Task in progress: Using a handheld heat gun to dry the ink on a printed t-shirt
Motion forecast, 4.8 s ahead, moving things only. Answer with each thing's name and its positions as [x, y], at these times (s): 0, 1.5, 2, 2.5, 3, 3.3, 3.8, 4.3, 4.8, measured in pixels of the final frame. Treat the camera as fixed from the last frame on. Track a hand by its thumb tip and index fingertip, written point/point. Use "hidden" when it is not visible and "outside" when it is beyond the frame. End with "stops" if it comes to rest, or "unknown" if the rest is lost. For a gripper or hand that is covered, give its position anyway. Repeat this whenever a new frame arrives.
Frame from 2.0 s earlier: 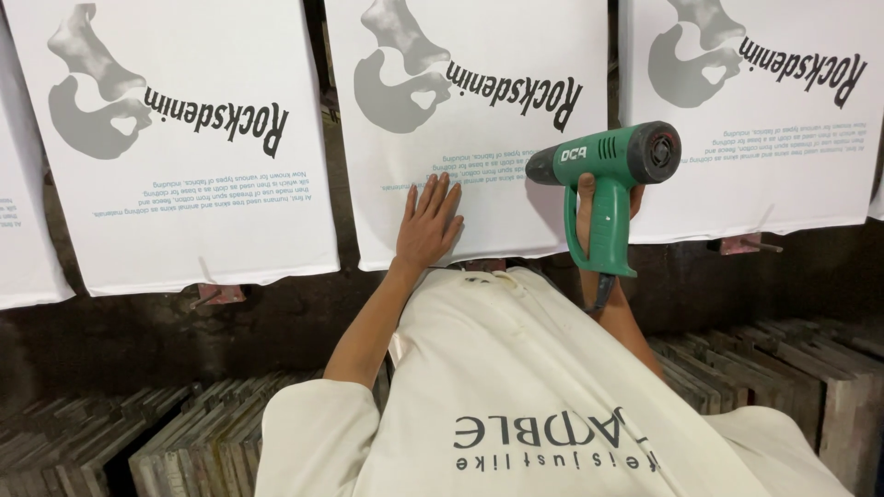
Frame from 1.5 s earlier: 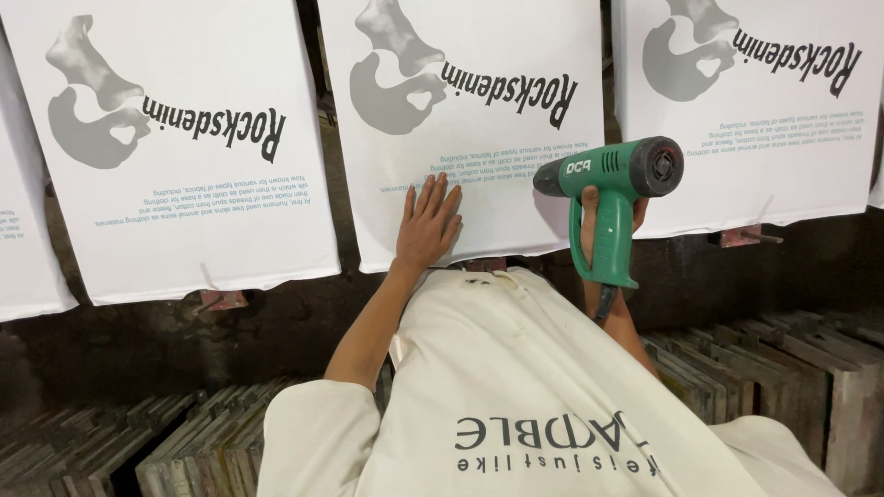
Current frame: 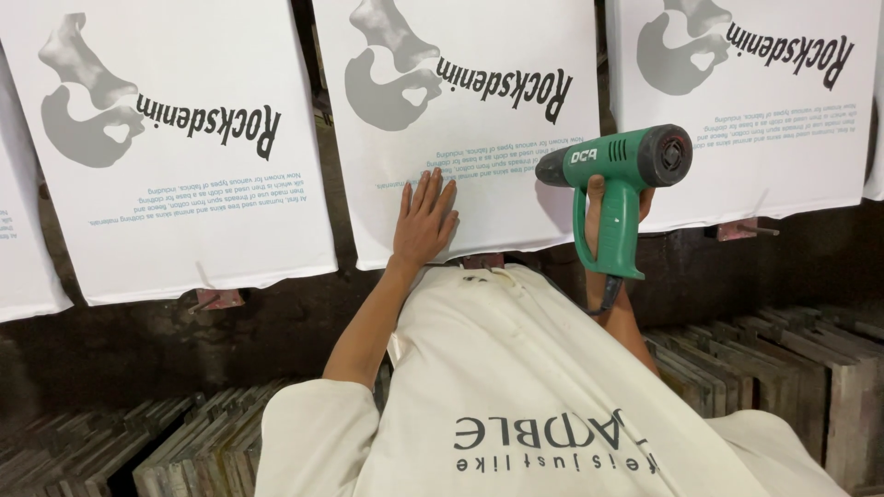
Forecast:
green heat gun: [617, 171] [634, 145] [636, 169] [650, 158] [656, 134] [661, 135] [663, 159] [673, 139] [674, 133]
left hand: [457, 212]/[455, 183] [459, 210]/[451, 178] [459, 210]/[452, 180] [458, 205]/[448, 176] [475, 212]/[477, 182] stops
right hand: [591, 171]/[640, 157] [607, 139]/[665, 130] [609, 170]/[668, 154] [631, 159]/[679, 142] [625, 119]/[688, 128] [633, 125]/[697, 121] [643, 165]/[700, 148] [641, 135]/[704, 128] [643, 127]/[703, 123]

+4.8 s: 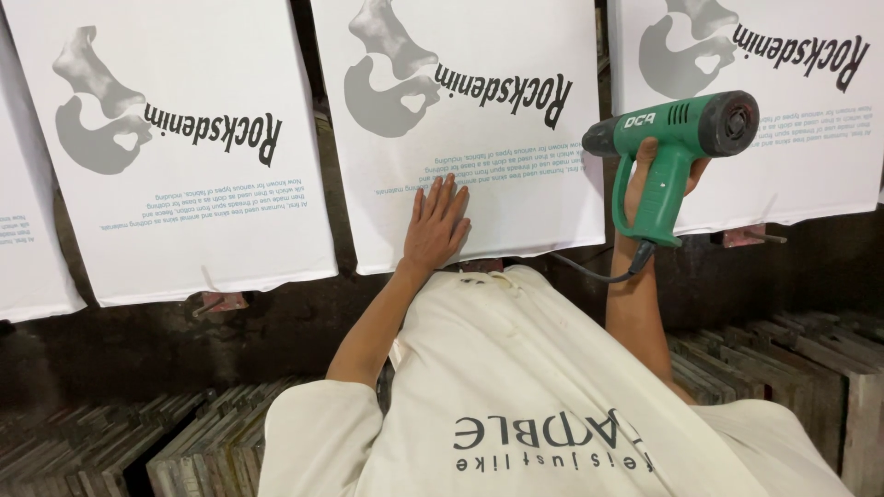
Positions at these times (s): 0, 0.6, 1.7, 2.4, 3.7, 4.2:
green heat gun: [671, 142] [678, 171] [639, 146] [594, 166] [547, 206] [455, 202]
left hand: [469, 220]/[467, 189] [470, 220]/[469, 189] [469, 220]/[467, 189] [422, 198]/[407, 171] [361, 181]/[340, 156] [284, 191]/[266, 165]
right hand: [640, 136]/[701, 132] [676, 186]/[720, 164] [615, 145]/[663, 137] [573, 170]/[619, 152] [535, 212]/[573, 196] [437, 207]/[485, 204]

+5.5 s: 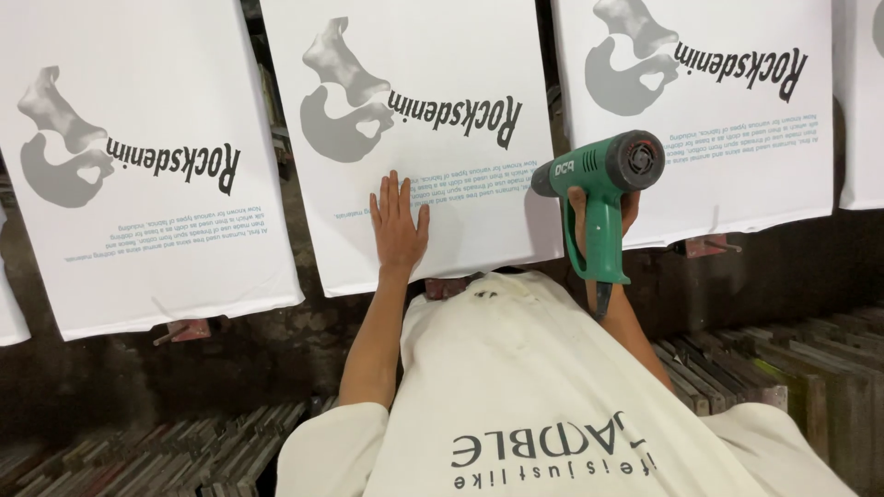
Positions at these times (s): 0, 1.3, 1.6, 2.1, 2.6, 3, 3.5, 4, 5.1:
left hand: [426, 205]/[408, 180] [427, 210]/[414, 185] [432, 209]/[418, 185] [429, 210]/[416, 187] [426, 210]/[415, 186] [426, 209]/[417, 188] [426, 210]/[420, 191] [426, 213]/[423, 192] [426, 216]/[421, 217]
right hand: [569, 179]/[639, 172] [573, 180]/[630, 168] [576, 183]/[637, 174] [573, 193]/[624, 184] [573, 178]/[629, 166] [576, 152]/[636, 157] [573, 159]/[633, 149] [578, 177]/[635, 177] [561, 171]/[612, 158]

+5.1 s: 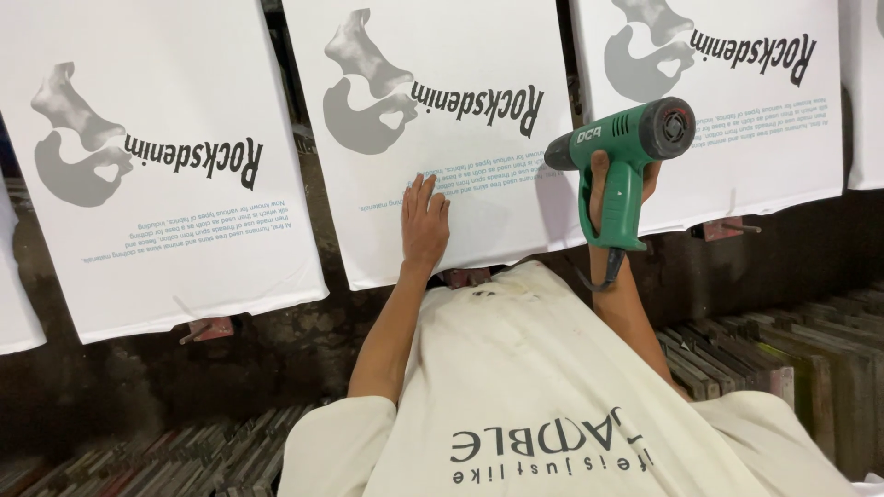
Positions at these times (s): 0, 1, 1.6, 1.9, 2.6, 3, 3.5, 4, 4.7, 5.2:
green heat gun: [622, 149] [616, 158] [606, 177] [595, 177] [596, 158] [591, 150] [572, 150] [572, 159] [581, 187] [563, 192]
left hand: [448, 202]/[442, 203] [447, 201]/[445, 190] [451, 210]/[446, 197] [448, 213]/[444, 197] [448, 212]/[445, 197] [448, 212]/[445, 196] [446, 211]/[443, 195] [447, 212]/[443, 195] [446, 217]/[441, 200] [431, 232]/[426, 212]
right hand: [594, 143]/[648, 126] [589, 159]/[640, 141] [580, 175]/[629, 156] [569, 181]/[614, 160] [569, 159]/[623, 145] [564, 151]/[613, 135] [548, 152]/[596, 139] [544, 160]/[597, 141] [555, 186]/[602, 166] [538, 190]/[586, 175]

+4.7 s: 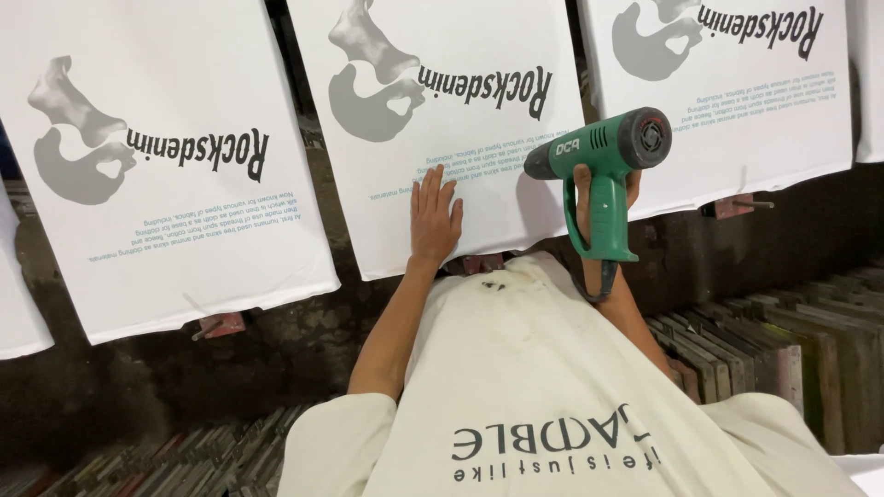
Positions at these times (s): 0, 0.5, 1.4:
green heat gun: [602, 160] [584, 167] [577, 138]
left hand: [460, 200]/[454, 183] [445, 217]/[440, 196] [438, 214]/[432, 194]
right hand: [575, 161]/[624, 138] [559, 165]/[608, 148] [557, 146]/[613, 127]

